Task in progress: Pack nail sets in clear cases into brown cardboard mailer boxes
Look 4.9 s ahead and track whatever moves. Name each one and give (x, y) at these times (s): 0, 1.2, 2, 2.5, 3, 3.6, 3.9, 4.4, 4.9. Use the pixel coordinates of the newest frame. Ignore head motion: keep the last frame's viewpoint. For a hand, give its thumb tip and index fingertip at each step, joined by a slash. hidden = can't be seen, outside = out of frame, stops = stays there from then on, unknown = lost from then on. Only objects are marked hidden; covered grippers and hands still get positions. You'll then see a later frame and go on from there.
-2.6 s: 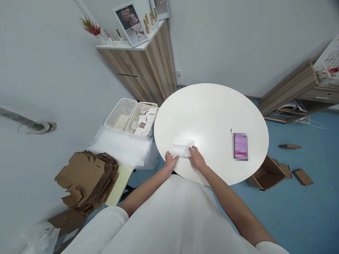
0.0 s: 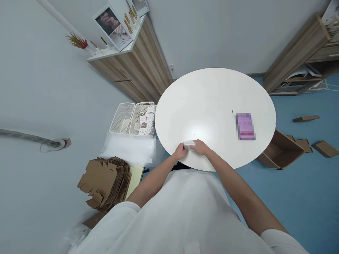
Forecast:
white foam-wrapped nail case: (189, 144) (190, 143) (164, 125) stops
brown cardboard mailer box: (98, 179) (98, 179) (98, 179) (98, 179) (98, 179) (98, 179) (98, 179) (99, 181) (89, 181)
right hand: (191, 146)/(192, 147) (195, 151)/(194, 144) (165, 132)/(169, 127) (166, 136)/(170, 130) (168, 151)/(168, 148) (138, 161)/(140, 160) (117, 167)/(115, 163) (115, 163)/(115, 162) (96, 167)/(101, 163)

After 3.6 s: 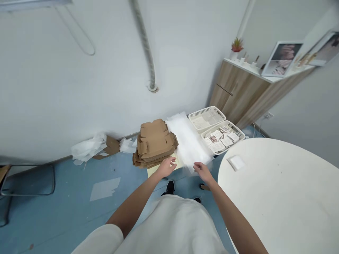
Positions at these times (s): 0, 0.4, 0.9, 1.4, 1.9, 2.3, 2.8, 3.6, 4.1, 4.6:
brown cardboard mailer box: (156, 140) (156, 140) (155, 140) (155, 135) (166, 137) (199, 155) (260, 208) (274, 227) (273, 223) (273, 226)
left hand: (177, 165)/(177, 160) (160, 156)/(160, 151) (158, 157)/(159, 153) (155, 153)/(158, 152) (158, 153)/(153, 142) (178, 161)/(180, 152) (225, 185)/(231, 177) (238, 228)/(249, 224) (243, 221)/(259, 217) (243, 220)/(262, 212)
right hand: (195, 166)/(194, 165) (176, 148)/(176, 143) (175, 142)/(175, 141) (171, 136)/(173, 135) (183, 141)/(186, 139) (221, 175)/(225, 170) outside/(289, 253) (301, 253)/(307, 247) (297, 242)/(295, 231) (272, 246)/(289, 233)

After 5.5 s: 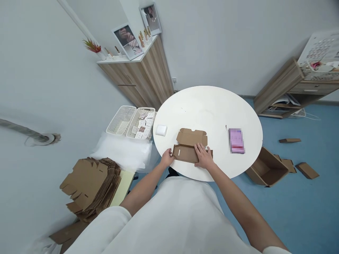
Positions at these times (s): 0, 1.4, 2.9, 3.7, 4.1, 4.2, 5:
brown cardboard mailer box: (191, 147) (190, 149) (189, 149) (193, 150) (193, 150) (193, 150) (196, 142)
left hand: (174, 157)/(171, 148) (179, 154)/(178, 153) (185, 166)/(180, 146) (189, 169)/(183, 148) (187, 165)/(178, 150) (186, 163)/(177, 153) (178, 153)/(176, 149)
right hand: (195, 165)/(194, 146) (195, 168)/(192, 148) (204, 160)/(204, 148) (204, 159)/(205, 155) (201, 160)/(207, 155) (201, 162)/(207, 156) (204, 160)/(209, 156)

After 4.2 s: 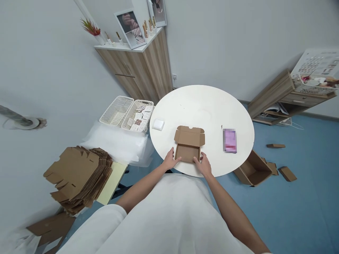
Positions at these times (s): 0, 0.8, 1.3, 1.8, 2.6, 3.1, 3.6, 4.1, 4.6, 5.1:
white foam-wrapped nail case: (158, 125) (158, 125) (158, 125) (156, 124) (193, 135) (187, 142) (169, 143) stops
brown cardboard mailer box: (189, 146) (192, 139) (192, 139) (192, 139) (192, 139) (192, 139) (192, 139) (192, 139) (189, 139) (187, 143)
left hand: (181, 158)/(173, 148) (174, 148)/(172, 144) (155, 129)/(152, 125) (156, 131)/(157, 127) (187, 143)/(187, 140) (184, 150)/(185, 149) (178, 146)/(179, 145) unknown
right hand: (195, 158)/(201, 153) (199, 156)/(204, 153) (162, 131)/(166, 130) (161, 130)/(164, 127) (195, 149)/(195, 142) (190, 155)/(192, 149) (197, 154)/(201, 150) (203, 141)/(206, 140) (210, 135)/(201, 134) (195, 150)/(197, 138)

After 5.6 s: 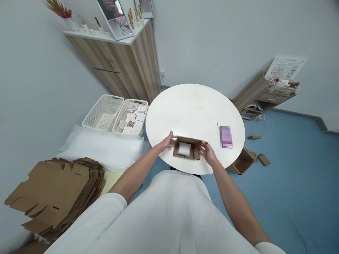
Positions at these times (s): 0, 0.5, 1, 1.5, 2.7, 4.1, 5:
left hand: (171, 132)/(178, 138) (177, 138)/(178, 141) (178, 141)/(178, 142) (178, 143)/(177, 142) (176, 146)/(170, 138) (178, 140)/(178, 136) (176, 142)/(175, 137)
right hand: (205, 143)/(200, 142) (200, 144)/(199, 145) (198, 147)/(198, 143) (197, 147)/(198, 143) (197, 148)/(198, 144) (201, 143)/(199, 142) (200, 148)/(201, 143)

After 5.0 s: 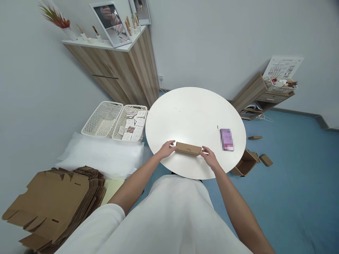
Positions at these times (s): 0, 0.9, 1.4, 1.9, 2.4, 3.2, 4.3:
brown cardboard mailer box: (188, 149) (191, 153) (192, 154) (226, 164) (284, 165) hidden hidden
left hand: (177, 147)/(176, 141) (181, 158)/(179, 152) (181, 156)/(180, 150) (215, 165)/(214, 158) (265, 168)/(262, 156) (209, 154)/(207, 149) (141, 156)/(138, 153)
right hand: (201, 152)/(202, 147) (200, 163)/(201, 158) (202, 159)/(203, 155) (239, 169)/(237, 167) (291, 180)/(299, 181) (225, 157)/(220, 153) (150, 148)/(148, 145)

